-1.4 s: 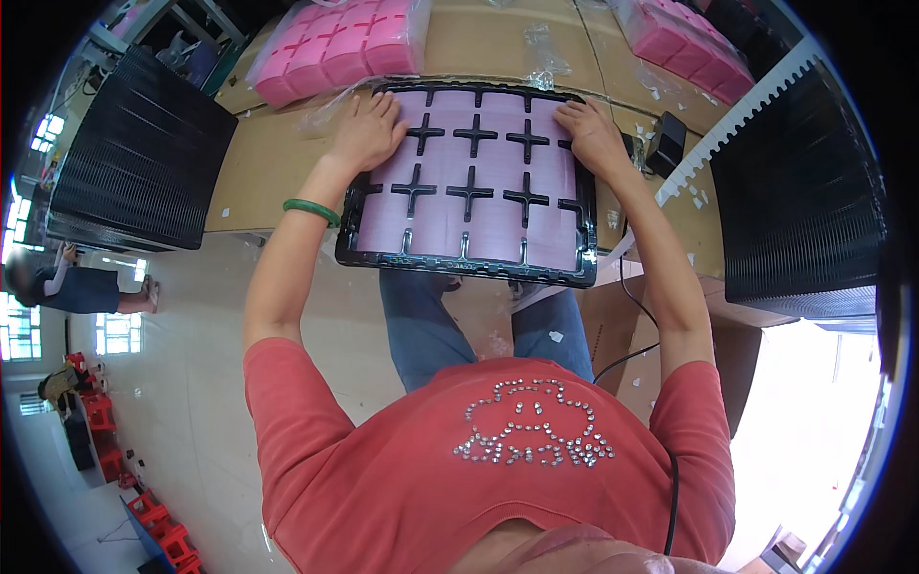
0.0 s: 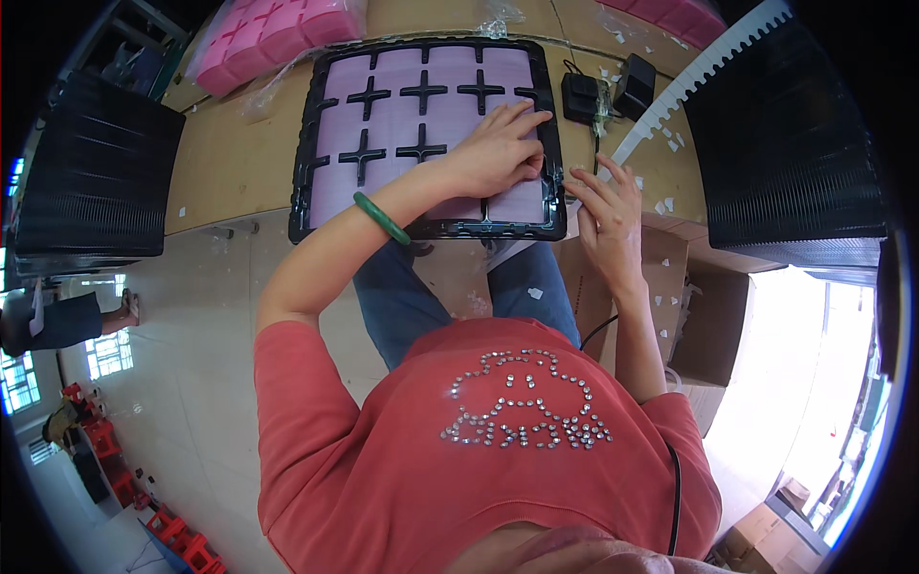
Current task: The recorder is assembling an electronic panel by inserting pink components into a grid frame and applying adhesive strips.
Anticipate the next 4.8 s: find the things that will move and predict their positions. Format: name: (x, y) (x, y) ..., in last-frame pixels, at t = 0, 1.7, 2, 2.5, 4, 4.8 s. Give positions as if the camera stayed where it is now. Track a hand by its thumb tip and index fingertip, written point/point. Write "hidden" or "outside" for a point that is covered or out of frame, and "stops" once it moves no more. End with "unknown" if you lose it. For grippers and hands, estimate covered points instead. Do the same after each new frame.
left hand: (532, 173)/(531, 161) (377, 148)/(376, 135) (314, 166)/(299, 168) (323, 178)/(316, 177) (309, 185)/(304, 163) (421, 191)/(433, 179)
right hand: (585, 205)/(571, 185) (532, 216)/(522, 206) (540, 219)/(529, 205) (543, 220)/(533, 206) (541, 213)/(531, 199) (576, 209)/(560, 194)

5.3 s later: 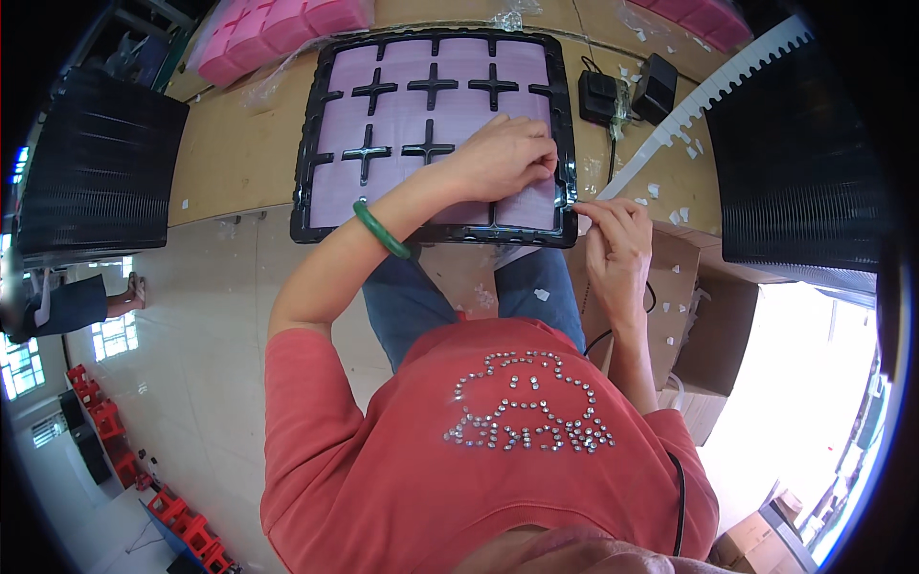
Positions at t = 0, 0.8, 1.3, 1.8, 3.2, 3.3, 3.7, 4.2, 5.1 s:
left hand: (543, 176)/(541, 171) (531, 186)/(547, 168) (540, 223)/(551, 210) (514, 128)/(523, 117) (520, 46)/(520, 33) (520, 47)/(521, 33) (456, 38)/(461, 24) (326, 70)/(346, 48) (331, 210)/(345, 197)
right hand: (592, 226)/(582, 208) (554, 199)/(566, 208) (567, 189)/(564, 180) (556, 121)/(539, 108) (567, 58)/(551, 46) (561, 61)/(544, 50) (546, 74)/(526, 64) (546, 64)/(528, 49) (556, 217)/(536, 191)

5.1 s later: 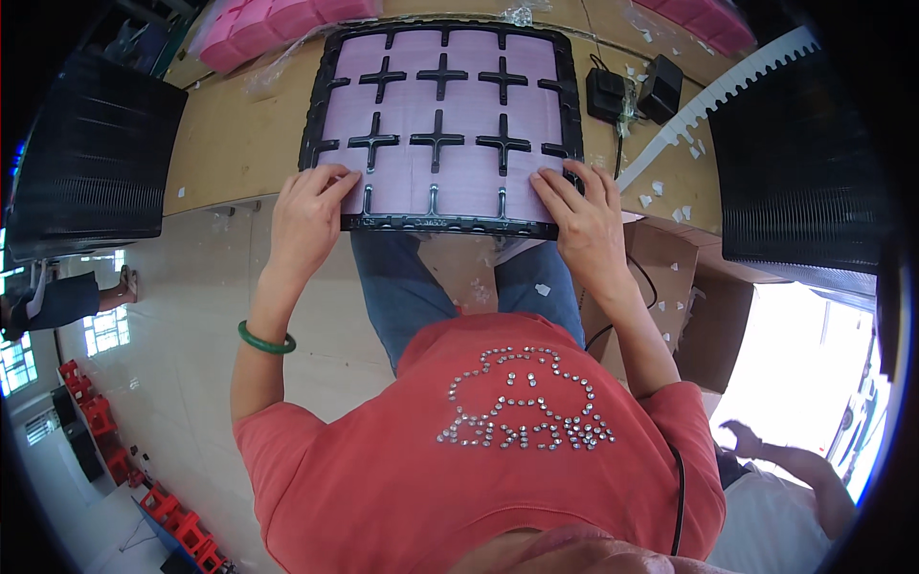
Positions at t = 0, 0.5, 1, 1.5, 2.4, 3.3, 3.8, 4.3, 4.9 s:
long white notched adhesive strip: (696, 108) (696, 108) (696, 108) (696, 108) (696, 108) (696, 108) (696, 108) (692, 120) (713, 144)
left hand: (336, 196)/(351, 184) (320, 186)/(339, 165) (297, 169)/(302, 158) (280, 173)/(284, 154) unknown
right hand: (563, 211)/(544, 185) (578, 210)/(556, 183) (588, 194)/(591, 172) (623, 188)/(621, 167) unknown

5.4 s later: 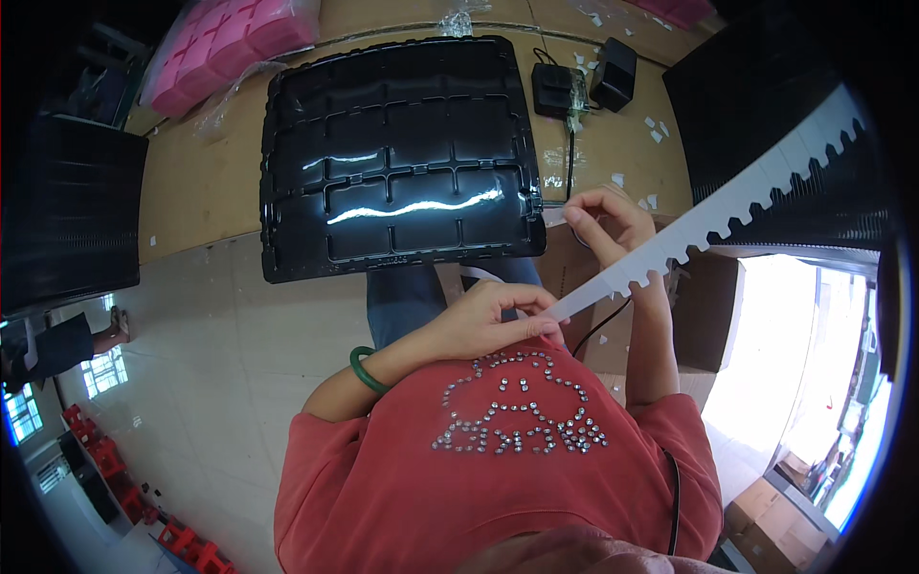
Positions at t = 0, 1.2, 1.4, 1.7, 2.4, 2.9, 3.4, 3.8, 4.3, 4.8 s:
long white notched adhesive strip: (711, 215) (681, 202) (678, 186) (676, 170) (705, 186) (711, 165) (682, 125) (719, 189) stops
small white adhesive tab: (554, 217) (491, 207) (494, 205) (490, 199) hidden hidden hidden hidden hidden hidden
small white adhesive tab: hidden hidden hidden hidden hidden hidden (604, 212) (492, 56) (480, 61) (477, 61)
left hand: (552, 325)/(559, 318) (508, 247)/(522, 278) (509, 245)/(521, 276) (508, 241)/(523, 272) (528, 296)/(529, 282) (557, 281)/(553, 262) (526, 258)/(518, 258) (539, 300)/(539, 298) (541, 300)/(541, 297) (543, 288)/(544, 286)
right hand: (572, 214)/(573, 210) (501, 206)/(502, 201) (508, 207)/(509, 201) (499, 200)/(501, 194) (628, 290)/(636, 266) (598, 275)/(598, 260) (612, 221)/(613, 212) (503, 50)/(510, 45) (484, 52)/(488, 46) (479, 57)/(484, 54)

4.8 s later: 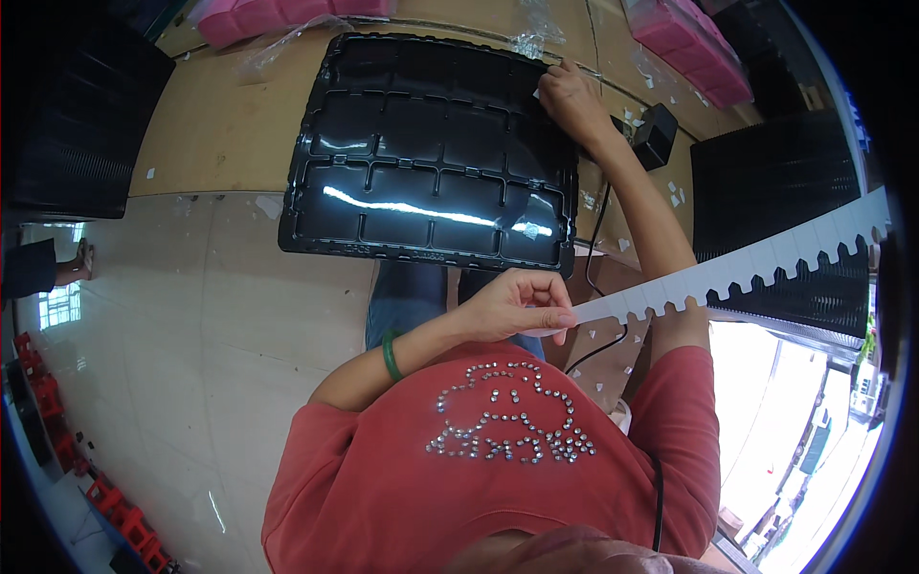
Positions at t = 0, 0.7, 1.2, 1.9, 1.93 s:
long white notched adhesive strip: (735, 265) (737, 232) (719, 190) (718, 284) (715, 284)
small white adhesive tab: hidden hidden (626, 311) (367, 52) (364, 56)
left hand: (567, 321)/(566, 320) (563, 315)/(559, 310) (548, 291)/(545, 289) (525, 344)/(521, 343) (524, 344)/(521, 343)
right hand: (540, 91)/(545, 89) (692, 316)/(696, 310) (625, 324)/(631, 318) (369, 46)/(372, 40) (366, 49)/(369, 42)

